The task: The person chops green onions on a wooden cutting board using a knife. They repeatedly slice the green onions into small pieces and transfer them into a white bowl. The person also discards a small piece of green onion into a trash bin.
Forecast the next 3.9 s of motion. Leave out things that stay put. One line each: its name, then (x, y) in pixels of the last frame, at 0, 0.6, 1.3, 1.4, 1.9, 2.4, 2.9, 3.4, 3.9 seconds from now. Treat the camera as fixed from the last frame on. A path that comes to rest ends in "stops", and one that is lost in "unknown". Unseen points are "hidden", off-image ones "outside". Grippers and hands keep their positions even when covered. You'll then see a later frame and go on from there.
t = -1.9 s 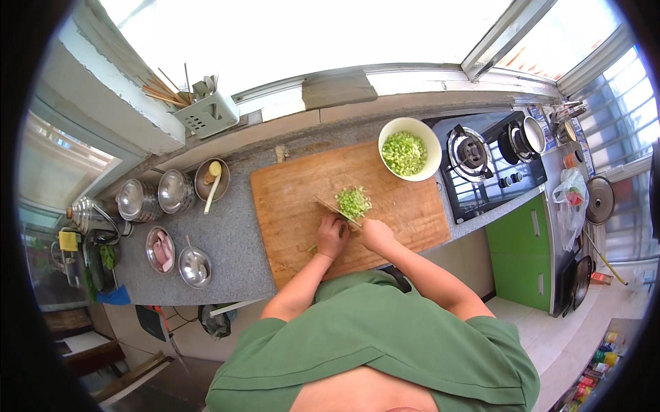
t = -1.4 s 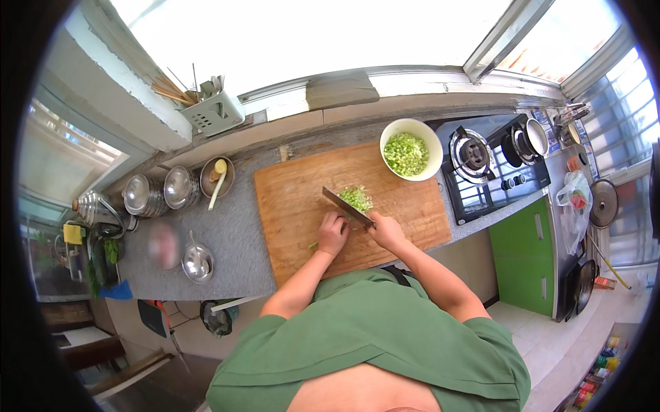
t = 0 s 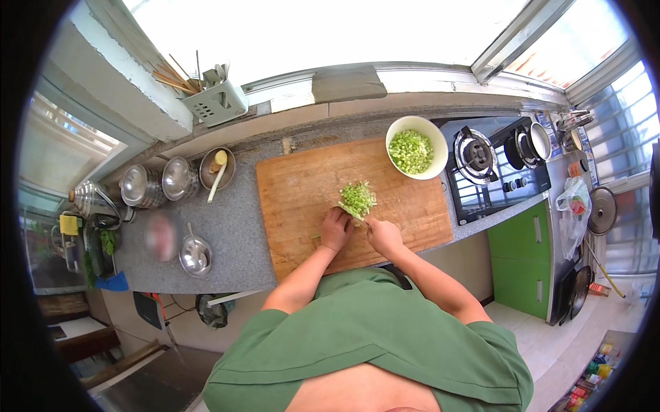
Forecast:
kitchen cleaver: (350, 212) (348, 211) (350, 211) (349, 209) (353, 198) (352, 206) (346, 207) (347, 212) (349, 212)

